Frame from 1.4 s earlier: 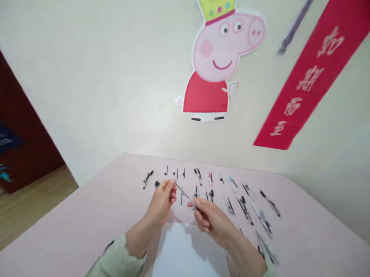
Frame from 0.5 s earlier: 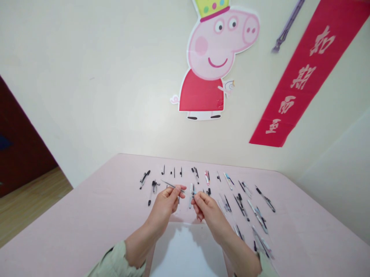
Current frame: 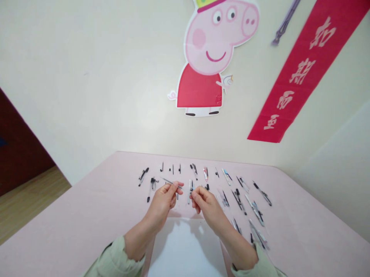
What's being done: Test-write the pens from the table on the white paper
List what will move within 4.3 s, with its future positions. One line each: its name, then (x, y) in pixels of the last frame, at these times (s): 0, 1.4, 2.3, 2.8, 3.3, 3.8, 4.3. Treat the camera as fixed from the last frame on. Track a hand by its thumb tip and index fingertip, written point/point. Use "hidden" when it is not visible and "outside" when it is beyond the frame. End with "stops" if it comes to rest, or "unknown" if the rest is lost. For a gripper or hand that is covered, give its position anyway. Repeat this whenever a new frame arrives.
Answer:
clear pen barrel with black collar: (173, 184) (171, 184) (171, 183) (171, 184) (172, 184) (172, 184) (148, 180)
left hand: (178, 181)/(182, 185) (177, 181)/(181, 185) (177, 181)/(181, 186) (177, 181)/(180, 186) (177, 181)/(180, 185) (176, 181)/(179, 185) (155, 173)/(155, 176)
right hand: (190, 191)/(192, 200) (190, 190)/(191, 201) (189, 194)/(191, 200) (190, 194)/(191, 202) (191, 191)/(188, 204) (188, 194)/(187, 198) (197, 188)/(198, 195)

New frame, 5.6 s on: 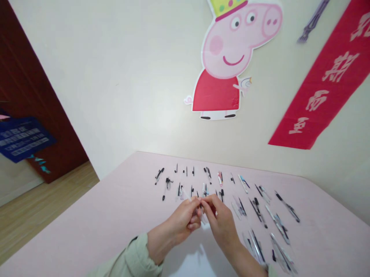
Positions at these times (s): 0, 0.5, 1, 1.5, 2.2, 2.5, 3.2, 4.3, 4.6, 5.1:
black ink refill: (198, 197) (176, 204) (152, 197) stops
left hand: (203, 195)/(200, 204) (184, 205)/(179, 212) (152, 205)/(149, 204) (140, 202)/(139, 204) (139, 205)/(140, 203) (144, 209)/(142, 207) (146, 205)/(145, 204) (198, 245)/(205, 224) (199, 244)/(206, 223) unknown
right hand: (203, 202)/(201, 207) (191, 214)/(191, 220) (191, 220)/(189, 226) (191, 221)/(189, 227) (191, 222)/(189, 228) (191, 222)/(189, 228) (191, 222)/(189, 228) (203, 253)/(202, 223) (203, 256)/(203, 222) (214, 241)/(209, 221)

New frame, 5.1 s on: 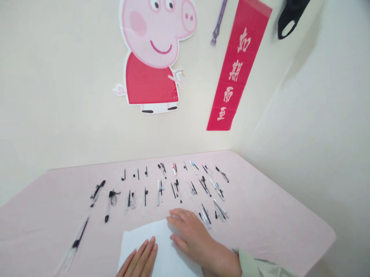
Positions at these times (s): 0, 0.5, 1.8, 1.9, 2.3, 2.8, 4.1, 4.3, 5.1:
clear pen with black grip and end plug: (224, 175) (224, 174) (165, 232) (163, 239) (165, 242) (167, 243) (161, 229) (160, 227) (162, 226)
black ink refill: hidden hidden (220, 170) (220, 170) (218, 169) (210, 160) (169, 198) (160, 211) hidden
right hand: (171, 237)/(165, 220) (223, 176)/(225, 174) (189, 199)/(189, 203) (211, 180)/(209, 181) (222, 172)/(222, 172) (213, 164)/(212, 165) (172, 200)/(171, 204) (162, 216)/(159, 216) (224, 175)/(221, 176)

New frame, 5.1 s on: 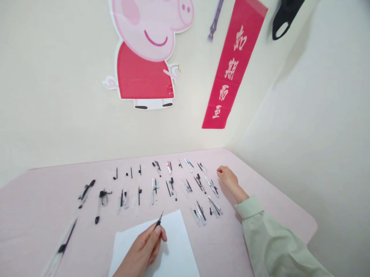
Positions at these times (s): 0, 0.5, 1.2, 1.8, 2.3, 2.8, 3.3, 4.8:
clear pen with black grip and end plug: (157, 225) (158, 225) (157, 226) (158, 228) (161, 230) (165, 235) (165, 234) (163, 229)
small clear pen tip cone: hidden (218, 171) (168, 202) (162, 220) (165, 224) (169, 228) (169, 229) hidden
left hand: (162, 225)/(165, 241) (163, 224)/(165, 240) (163, 225)/(165, 240) (165, 227)/(166, 242) (167, 229)/(168, 246) (169, 234)/(169, 251) (169, 234)/(171, 251) (170, 228)/(168, 247)
right hand: (219, 173)/(216, 173) (218, 171)/(218, 171) (168, 204)/(169, 203) (162, 216)/(164, 216) (164, 222)/(166, 223) (167, 220)/(178, 228) (167, 223)/(175, 227) (173, 208)/(172, 213)

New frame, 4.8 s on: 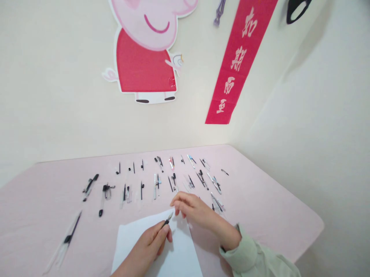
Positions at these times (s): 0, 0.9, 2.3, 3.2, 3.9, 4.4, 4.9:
clear pen with black grip and end plug: (165, 224) (153, 236) (154, 235) (182, 212) stops
clear pen cap with black clip: (225, 172) (210, 167) hidden hidden hidden hidden hidden
left hand: (172, 223)/(170, 242) (162, 215)/(165, 226) (158, 215)/(167, 212) (158, 248)/(164, 232) stops
right hand: (175, 204)/(174, 208) (211, 170)/(211, 172) (157, 232)/(151, 231) (169, 209)/(169, 215) (170, 212)/(172, 214) stops

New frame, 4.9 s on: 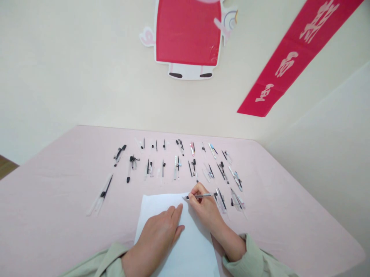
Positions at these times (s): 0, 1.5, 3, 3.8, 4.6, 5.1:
clear pen with black grip and end plug: (201, 195) (203, 197) (203, 198) (203, 198) (203, 198) (212, 194)
left hand: (177, 225)/(182, 209) (177, 225)/(181, 208) (172, 211)/(175, 202) (172, 211)/(175, 201) (172, 211)/(175, 201) (162, 191)/(162, 187)
right hand: (191, 195)/(193, 197) (190, 195)/(192, 196) (191, 195)/(192, 200) (191, 196)/(193, 201) (192, 195)/(194, 200) (198, 185)/(197, 190)

